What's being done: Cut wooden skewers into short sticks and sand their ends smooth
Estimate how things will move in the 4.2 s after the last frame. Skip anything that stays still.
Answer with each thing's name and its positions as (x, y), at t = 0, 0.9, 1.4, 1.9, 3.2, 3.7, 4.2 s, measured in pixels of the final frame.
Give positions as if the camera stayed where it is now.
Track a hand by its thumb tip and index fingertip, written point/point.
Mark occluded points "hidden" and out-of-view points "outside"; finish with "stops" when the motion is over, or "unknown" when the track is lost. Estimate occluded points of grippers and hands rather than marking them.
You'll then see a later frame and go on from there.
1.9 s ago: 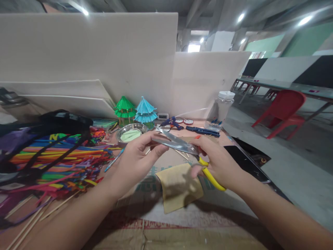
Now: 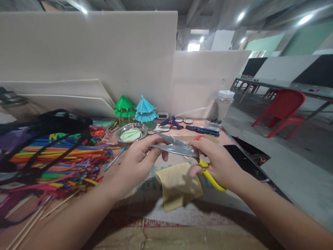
yellow-handled scissors: (193, 151) (193, 150) (193, 151) (193, 150) (193, 152) (202, 143) (202, 137)
short wooden stick: hidden hidden hidden hidden (152, 148) (162, 141) (156, 134)
left hand: (164, 145)/(166, 156) (166, 146)/(172, 144) (163, 147)/(171, 146) (164, 145)/(168, 152) (157, 149)/(167, 152) (165, 141)/(172, 146) (159, 136)/(159, 141)
right hand: (188, 175)/(186, 147) (189, 179)/(185, 145) (189, 175)/(187, 149) (190, 175)/(185, 145) (188, 176)/(189, 149) (191, 158)/(191, 139) (196, 154)/(199, 136)

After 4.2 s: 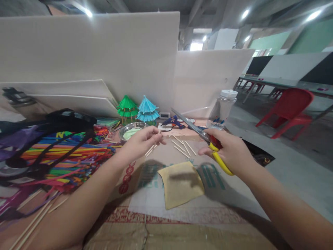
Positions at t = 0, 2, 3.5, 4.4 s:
yellow-handled scissors: (203, 136) (217, 132) (198, 147) (198, 149)
left hand: (161, 135)/(161, 140) (187, 156)/(188, 159) (170, 143)/(179, 140) (168, 146)/(171, 151)
right hand: (197, 153)/(200, 135) (207, 140)/(211, 131) (193, 168)/(191, 141) (191, 174)/(185, 141)

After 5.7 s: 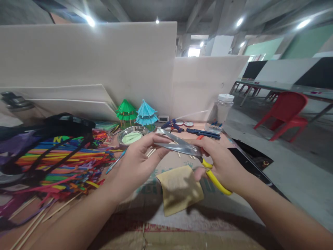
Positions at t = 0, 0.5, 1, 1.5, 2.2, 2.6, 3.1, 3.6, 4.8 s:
yellow-handled scissors: (195, 152) (195, 154) (196, 154) (205, 146) (199, 147) (199, 146) (208, 139) (207, 140) (195, 151)
short wooden stick: hidden hidden hidden (169, 145) (163, 139) (150, 145) hidden hidden hidden
left hand: (169, 147)/(171, 144) (169, 150)/(174, 150) (168, 153)/(176, 149) (172, 147)/(171, 146) (165, 139)/(164, 139) (153, 146)/(150, 145) unknown
right hand: (190, 180)/(185, 144) (193, 181)/(187, 150) (190, 177)/(191, 149) (195, 163)/(194, 139) (189, 162)/(191, 140) (190, 160)/(192, 141) (199, 156)/(200, 132) (198, 155)/(200, 133) (193, 178)/(186, 145)

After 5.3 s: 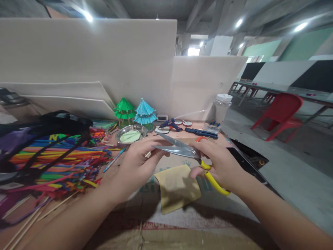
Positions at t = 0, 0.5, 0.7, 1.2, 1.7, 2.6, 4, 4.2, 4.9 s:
yellow-handled scissors: (194, 152) (200, 145) (199, 146) (194, 149) (193, 152) (197, 148) (199, 150) (195, 150) (192, 152)
left hand: (166, 148)/(171, 157) (166, 146)/(173, 142) (165, 144)/(172, 140) (164, 145)/(169, 148) (161, 149)/(168, 150) (164, 144)/(171, 146) (166, 144)/(169, 143) (167, 144)/(169, 143) (166, 147)/(170, 145)
right hand: (191, 178)/(187, 150) (187, 159)/(187, 139) (186, 161)/(186, 138) (183, 175)/(182, 142) (183, 177)/(182, 147) (185, 173)/(184, 138) (185, 166)/(185, 141) (184, 171)/(183, 142) (183, 171)/(182, 146)

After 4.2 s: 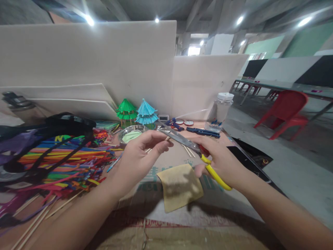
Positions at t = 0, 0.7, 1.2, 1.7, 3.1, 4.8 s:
yellow-handled scissors: (197, 149) (194, 151) (195, 152) (198, 149) (203, 142) (207, 138)
short wooden stick: (166, 140) hidden hidden (165, 139) (164, 152) hidden
left hand: (169, 143)/(170, 142) (167, 146)/(172, 145) (168, 145)/(172, 145) (166, 140)/(172, 142) (170, 141)/(173, 142) (187, 143)/(185, 140)
right hand: (186, 170)/(184, 141) (185, 169)/(183, 145) (186, 167)/(190, 154) (187, 167)/(185, 141) (190, 153)/(193, 138) (196, 146)/(201, 136)

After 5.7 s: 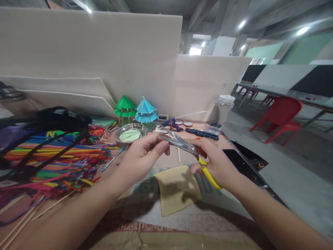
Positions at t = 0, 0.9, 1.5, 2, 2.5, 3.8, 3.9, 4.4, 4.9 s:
left hand: (168, 142)/(167, 153) (168, 146)/(170, 151) (168, 146)/(170, 155) (167, 148)/(171, 155) (169, 145)/(173, 144) (167, 142)/(171, 149) (166, 142)/(170, 149) (166, 146)/(170, 150) (165, 143)/(167, 152)
right hand: (184, 168)/(186, 146) (184, 175)/(184, 148) (184, 182)/(182, 148) (186, 177)/(184, 151) (185, 173)/(185, 144) (184, 174)/(186, 143) (184, 176)/(184, 143) stops

